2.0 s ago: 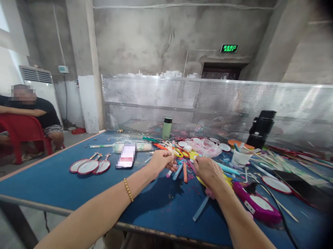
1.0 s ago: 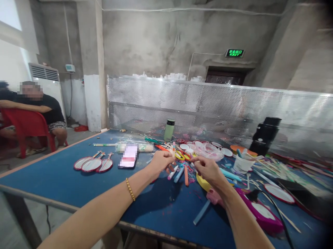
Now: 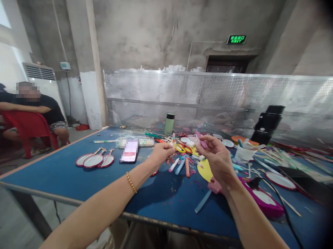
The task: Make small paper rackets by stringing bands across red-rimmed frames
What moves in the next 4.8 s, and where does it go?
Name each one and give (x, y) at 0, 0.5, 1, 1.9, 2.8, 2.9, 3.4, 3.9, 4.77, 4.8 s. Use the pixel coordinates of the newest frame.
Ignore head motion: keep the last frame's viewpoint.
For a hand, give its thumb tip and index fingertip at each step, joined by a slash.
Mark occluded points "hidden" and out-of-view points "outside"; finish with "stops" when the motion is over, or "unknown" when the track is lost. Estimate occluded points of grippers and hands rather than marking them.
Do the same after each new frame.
purple marker pen: (201, 140) (206, 150) (198, 153) stops
left hand: (177, 151)/(176, 154) (178, 154)/(177, 155) (182, 156)/(181, 154) stops
right hand: (197, 146)/(200, 140) (198, 144)/(195, 146) (191, 149)/(188, 148) (190, 151)/(185, 150) stops

